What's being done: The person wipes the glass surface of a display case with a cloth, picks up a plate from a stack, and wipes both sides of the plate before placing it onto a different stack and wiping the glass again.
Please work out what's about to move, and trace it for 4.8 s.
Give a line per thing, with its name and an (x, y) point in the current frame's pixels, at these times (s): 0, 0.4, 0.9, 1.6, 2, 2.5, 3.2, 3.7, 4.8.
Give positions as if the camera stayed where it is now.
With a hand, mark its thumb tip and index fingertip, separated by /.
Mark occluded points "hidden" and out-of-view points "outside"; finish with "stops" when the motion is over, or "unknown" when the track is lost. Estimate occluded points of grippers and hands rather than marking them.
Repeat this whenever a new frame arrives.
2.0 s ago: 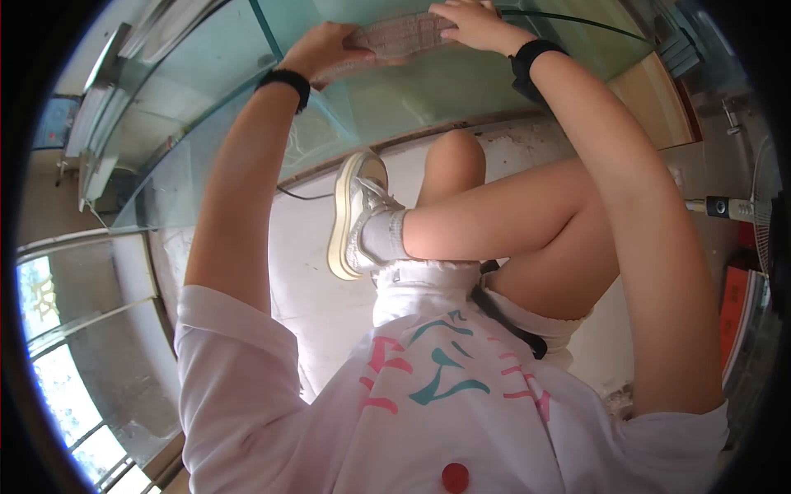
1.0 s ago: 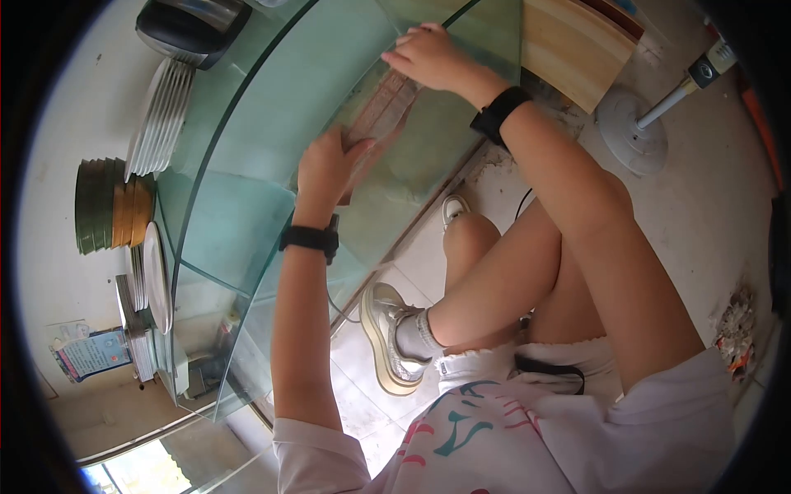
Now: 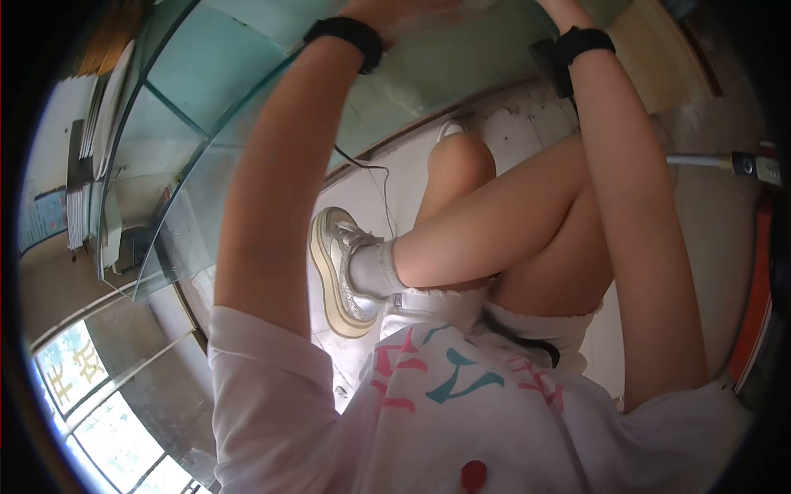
gray-brown plaid cloth: (401, 26) (376, 39) (323, 77) (311, 89) (321, 77) (326, 76) stops
left hand: (460, 5)/outside (351, 52)/(325, 54) (292, 88)/(296, 70) (276, 76)/(269, 89) (271, 82)/(268, 91) (277, 109)/(259, 92) (252, 95)/(251, 99) (244, 88)/(238, 92) (275, 92)/(257, 97)
right hand: outside outside (310, 37)/(370, 49) (316, 54)/(344, 43) (356, 33)/(362, 30) (367, 20)/(381, 19) (389, 21)/outside (407, 16)/outside (379, 29)/(386, 11)

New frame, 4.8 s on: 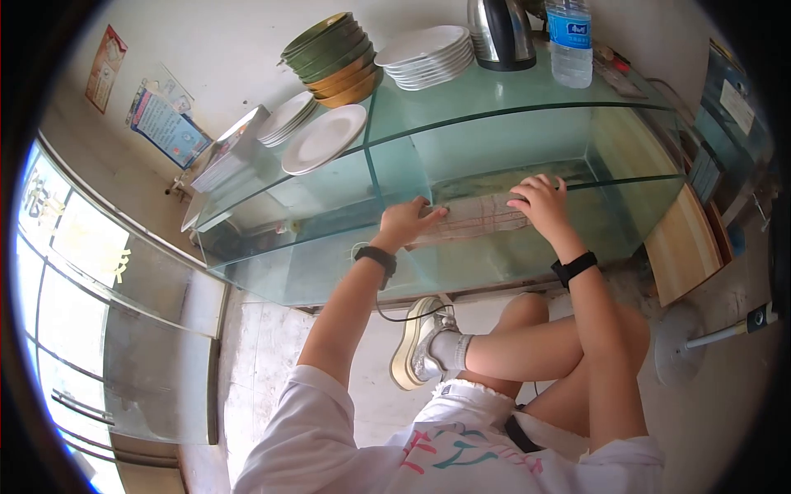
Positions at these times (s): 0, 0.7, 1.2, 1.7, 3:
gray-brown plaid cloth: (476, 217) (448, 223) (457, 225) (454, 226) (466, 224)
left hand: (444, 212)/(425, 208) (301, 132)/(309, 132) (257, 127)/(252, 127) (280, 142)/(277, 122) (275, 118)/(273, 120)
right hand: (510, 203)/(516, 193) (474, 208)/(485, 176) (471, 229)/(488, 210) (476, 226)/(488, 211) (483, 226)/(498, 211)

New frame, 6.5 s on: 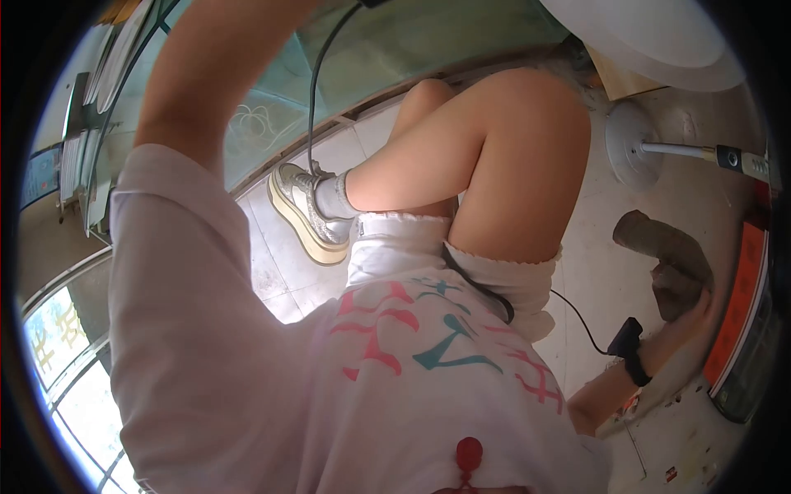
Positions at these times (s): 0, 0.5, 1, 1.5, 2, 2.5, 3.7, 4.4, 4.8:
gray-brown plaid cloth: hidden hidden hidden (664, 269) (676, 281) (677, 299) (646, 252) (562, 134) (555, 130)
round white plate: hidden hidden hidden (532, 133) (566, 143) (550, 139) (532, 129) (555, 144) (551, 140)

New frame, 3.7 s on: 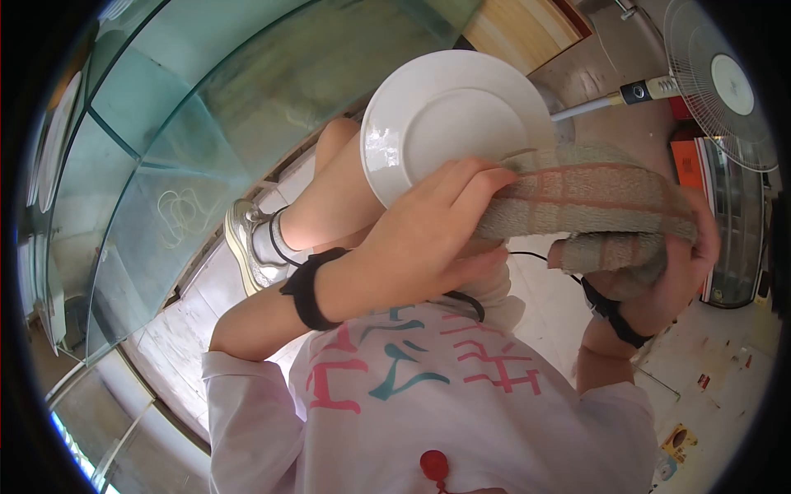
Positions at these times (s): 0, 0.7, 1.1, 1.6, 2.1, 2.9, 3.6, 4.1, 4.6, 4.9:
gray-brown plaid cloth: (587, 204) (482, 134) (474, 133) (466, 123) (461, 119) (480, 147) (470, 110) (470, 127) (475, 130) (477, 104)
round white plate: (457, 138) (478, 145) (473, 144) (465, 146) (470, 158) (479, 151) (477, 141) (479, 151) (476, 137) (481, 131)
left hand: (494, 239)/(514, 187) (410, 82)/(419, 57) (431, 79)/(408, 74) (441, 82)/(403, 80) (439, 89)/(407, 85) (403, 147)/(431, 100) (457, 174)/(487, 113) (439, 220)/(481, 137) (432, 216)/(494, 157) (438, 190)/(497, 111)
right hand: (660, 233)/(665, 192) (551, 124)/(561, 101) (547, 116)/(545, 112) (503, 69)/(504, 68) (460, 62)/(456, 55) (550, 174)/(558, 138) (507, 157)/(509, 98) (492, 197)/(506, 135) (476, 226)/(501, 160) (489, 200)/(505, 108)

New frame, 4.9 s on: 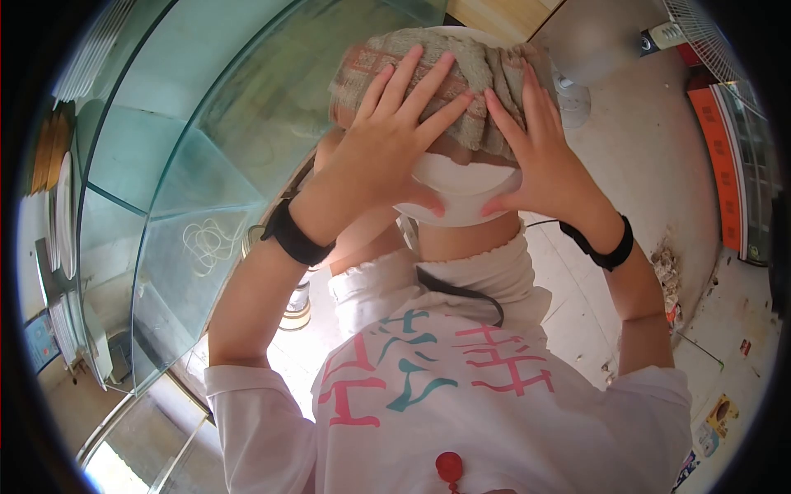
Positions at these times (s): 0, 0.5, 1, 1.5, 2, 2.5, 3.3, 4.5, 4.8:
gray-brown plaid cloth: (451, 96) (457, 126) (440, 128) (454, 111) (436, 121) (447, 117) (443, 132) (441, 148) (434, 145)
round white plate: (460, 127) (462, 139) (453, 135) (453, 141) (452, 142) (449, 148) (451, 145) (442, 147) (441, 149)
left hand: (430, 197)/(473, 100) (447, 219)/(481, 144) (445, 216)/(425, 114) (408, 192)/(459, 117) (426, 203)/(436, 133) (438, 144)/(425, 89) (446, 243)/(417, 143) (416, 238)/(414, 151) (419, 256)/(412, 165)
right hand: (489, 197)/(482, 95) (492, 209)/(505, 136) (499, 204)/(470, 131) (474, 215)/(485, 129) (493, 197)/(466, 123) (478, 200)/(466, 115) (486, 159)/(476, 107) (494, 199)/(483, 139) (489, 187)/(469, 137)

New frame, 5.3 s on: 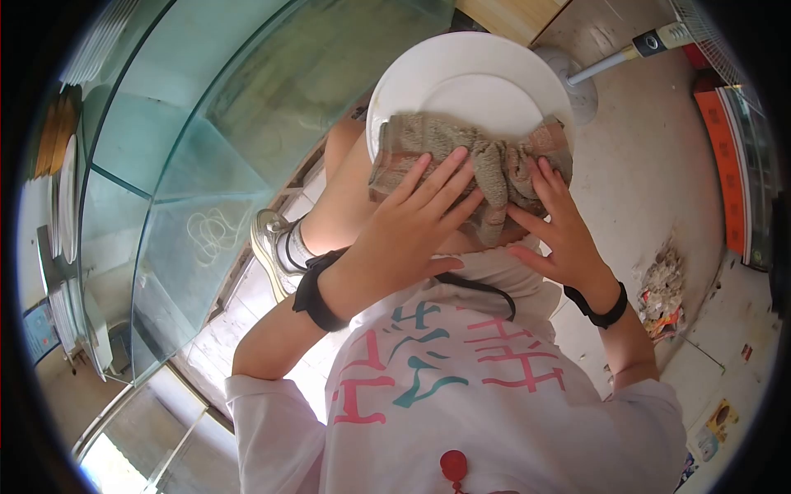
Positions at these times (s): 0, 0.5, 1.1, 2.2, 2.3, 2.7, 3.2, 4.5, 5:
gray-brown plaid cloth: (476, 170) (483, 120) (475, 123) (429, 143) (426, 143) (415, 74) (430, 123) (496, 108) (507, 106)
round white plate: (470, 130) (464, 124) (461, 130) (419, 168) (416, 169) (412, 173) (416, 170) (458, 142) (471, 136)
left hand: (455, 265)/(479, 193) (487, 201)/(513, 136) (385, 123)/(378, 95) (397, 149)/(387, 124) (394, 146)/(381, 127) (395, 150)/(384, 127) (395, 156)/(386, 137) (291, 112)/(301, 111) (244, 33)/(258, 40)
right hand: (514, 248)/(508, 205) (529, 186)/(542, 144) (531, 117)/(558, 92) (393, 121)/(372, 110) (392, 114)/(369, 102) (384, 134)/(374, 124) (401, 112)/(377, 96) (440, 66)/(439, 41) (459, 59)/(463, 39)

